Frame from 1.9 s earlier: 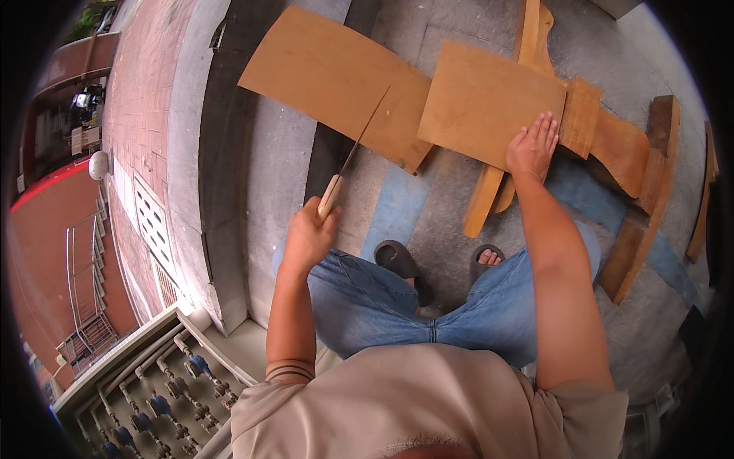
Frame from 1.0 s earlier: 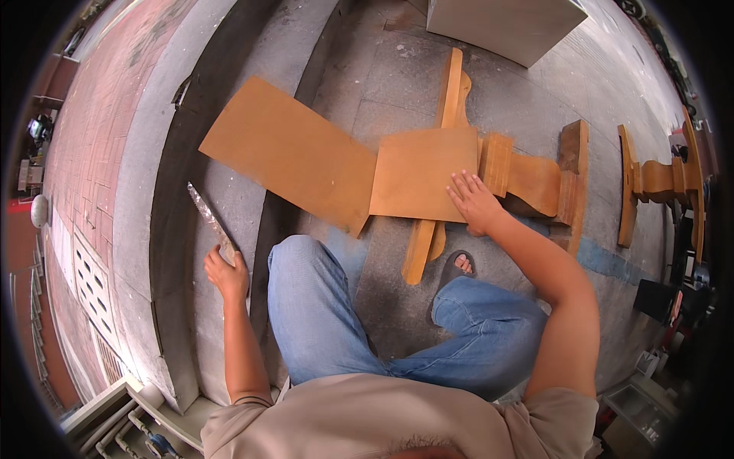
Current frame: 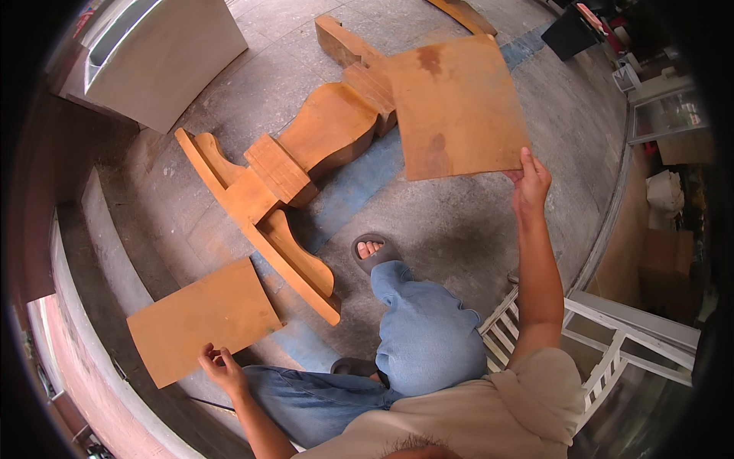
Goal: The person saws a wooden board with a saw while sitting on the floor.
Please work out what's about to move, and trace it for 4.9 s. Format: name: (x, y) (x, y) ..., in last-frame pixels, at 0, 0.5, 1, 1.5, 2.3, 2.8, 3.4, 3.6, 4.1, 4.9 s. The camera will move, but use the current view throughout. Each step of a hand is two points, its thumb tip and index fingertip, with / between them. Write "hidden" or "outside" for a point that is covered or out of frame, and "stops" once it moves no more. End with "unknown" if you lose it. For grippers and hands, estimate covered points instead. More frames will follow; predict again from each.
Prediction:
short square wooden board: (456, 109) (531, 192) (483, 217) stops
long rectangular wooden board: (204, 321) (204, 321) (204, 321) (203, 322) (190, 282) (191, 281) (199, 282) (206, 281) (229, 268) (174, 274)
left hand: (222, 349)/(212, 345) (228, 352)/(233, 358) (228, 353)/(242, 362) (225, 340)/(231, 338) (186, 322)/(187, 316) (188, 319)/(192, 313) (192, 324)/(192, 313) (198, 322)/(197, 309) (219, 319)/(218, 301) (174, 363)/(176, 319)
right hand: (524, 148)/(513, 148) (549, 233)/(544, 230) (448, 253)/(444, 249) (435, 234)/(407, 238) (241, 277)/(256, 290) (246, 280)/(249, 287) (258, 258)/(278, 264) (255, 176)/(267, 189) (249, 232)/(245, 239) (231, 284)/(221, 276)

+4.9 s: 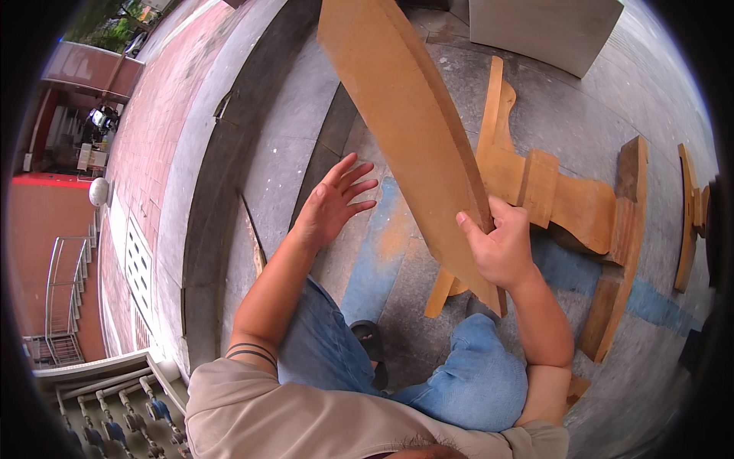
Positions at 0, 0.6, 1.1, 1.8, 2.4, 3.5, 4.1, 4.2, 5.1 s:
long rectangular wooden board: (413, 138) (363, 171) (365, 179) (364, 189) (345, 180) (309, 170) (335, 181) (352, 181) (405, 184)
left hand: (322, 185)/(356, 157) (306, 183)/(319, 174) (318, 207)/(330, 192) (295, 161)/(312, 161) (311, 122)/(303, 142) (273, 279)/(253, 268) (291, 227)/(288, 223) (305, 210)/(304, 212) (389, 159)/(397, 174)
right hand: (462, 220)/(461, 203) (377, 215)/(370, 192) (383, 237)/(378, 209) (417, 166)/(439, 169) (385, 206)/(379, 208) (322, 209)/(327, 206) (356, 211)/(359, 202) (374, 215)/(376, 205) (396, 203)/(405, 201)

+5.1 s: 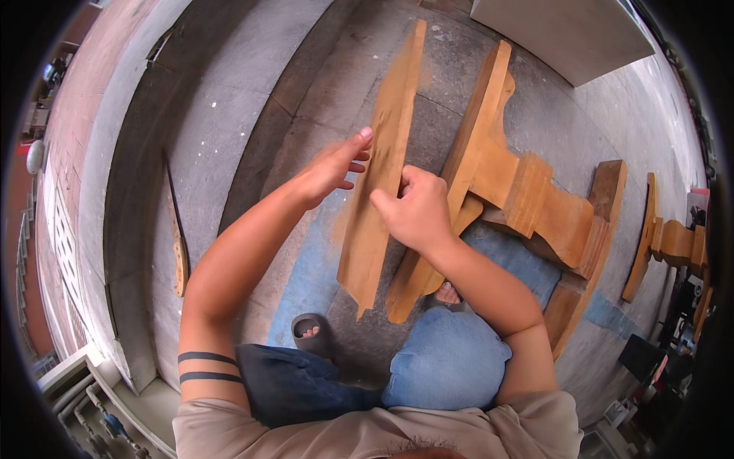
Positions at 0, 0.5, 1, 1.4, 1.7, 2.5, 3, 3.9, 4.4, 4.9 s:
hand saw with wooden handle: (177, 226) (177, 226) (177, 226) (177, 226) (177, 226) (183, 227) (346, 129) (415, 136) stops
long rectangular wooden board: (383, 166) (336, 164) (395, 180) (413, 198) (412, 203) (421, 206) (422, 198) (428, 201) (431, 200) (435, 202)
left hand: (371, 134)/(368, 150) (308, 145)/(310, 157) (335, 146)/(347, 161) (386, 178)/(375, 171) (334, 213)/(333, 189) (196, 257)/(180, 252) (329, 165)/(347, 172) (405, 159)/(404, 179) (409, 161)/(408, 183) (412, 163)/(410, 181)
right hand: (376, 195)/(384, 191) (374, 169)/(397, 153) (446, 167)/(455, 187) (449, 185)/(463, 205) (462, 175)/(480, 189) (464, 149)/(500, 143) (463, 149)/(500, 144) (458, 152)/(501, 149) (460, 152)/(502, 146) (462, 151)/(502, 142)

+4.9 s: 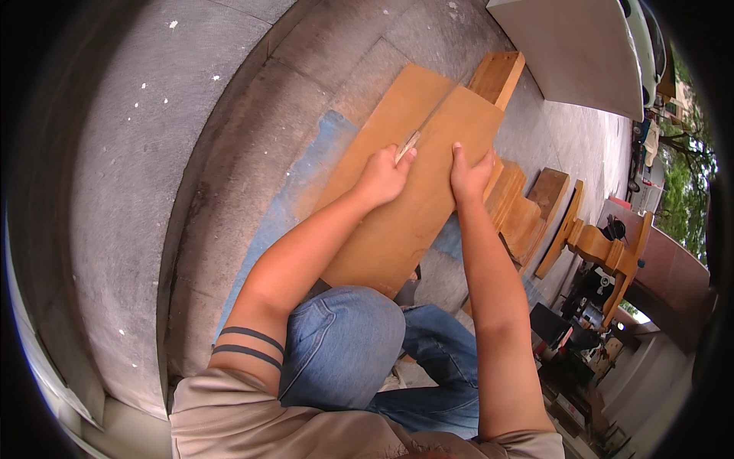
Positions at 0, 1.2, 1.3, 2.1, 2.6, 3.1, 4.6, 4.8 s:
hand saw with wooden handle: (422, 125) (423, 117) (427, 115) (423, 133) (418, 140) (418, 140) (362, 208) (384, 179)
left hand: (413, 150)/(400, 165) (414, 140)/(401, 157) (417, 136)/(403, 153) (414, 154)/(400, 167) (413, 159)/(399, 171) (408, 164)/(397, 174) (352, 236)/(345, 243) (374, 205)/(365, 217)

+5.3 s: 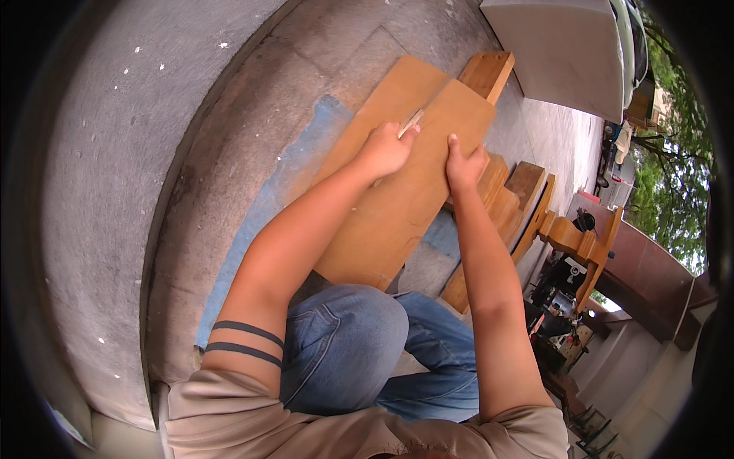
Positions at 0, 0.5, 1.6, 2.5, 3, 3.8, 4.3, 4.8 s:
hand saw with wooden handle: (424, 108) (428, 109) (419, 129) (426, 114) (427, 102) (428, 99) (409, 118) (401, 132)
long rectangular wooden board: (399, 178) (395, 179) (396, 181) (397, 176) (393, 173) stops
left hand: (415, 128)/(400, 146) (417, 132)/(402, 146) (410, 155)/(399, 164) (416, 137)/(400, 150) (414, 127)/(400, 143) (414, 124)/(398, 142) (401, 137)/(389, 155) (395, 156)/(378, 170)

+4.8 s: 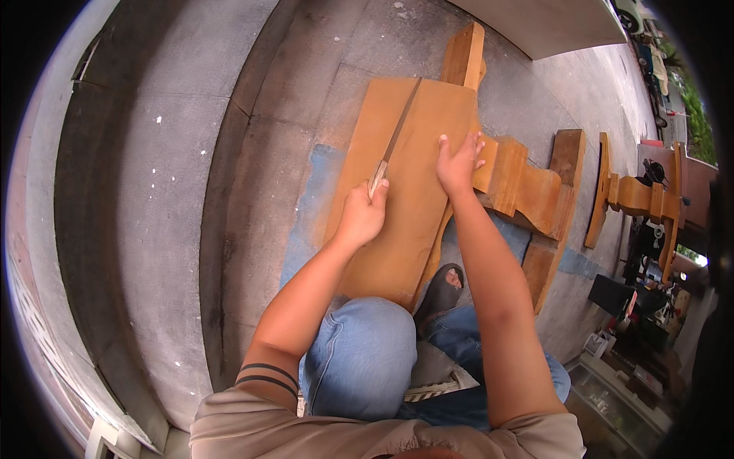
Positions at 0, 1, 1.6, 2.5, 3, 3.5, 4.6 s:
hand saw with wooden handle: (388, 153) (400, 114) (393, 137) (404, 125) (381, 121) (381, 123) (390, 81)
long rectangular wooden board: (401, 193) hidden hidden (400, 192) (388, 188) (396, 190) (388, 156)
carved wooden table pedestal: (521, 185) (521, 185) (521, 185) (521, 185) (521, 185) (514, 185) (507, 169)
left hand: (386, 177)/(382, 194) (393, 141)/(388, 160) (390, 160)/(386, 181) (400, 153)/(392, 172) (375, 143)/(378, 161) (378, 182)/(368, 162) (370, 128)/(371, 116)

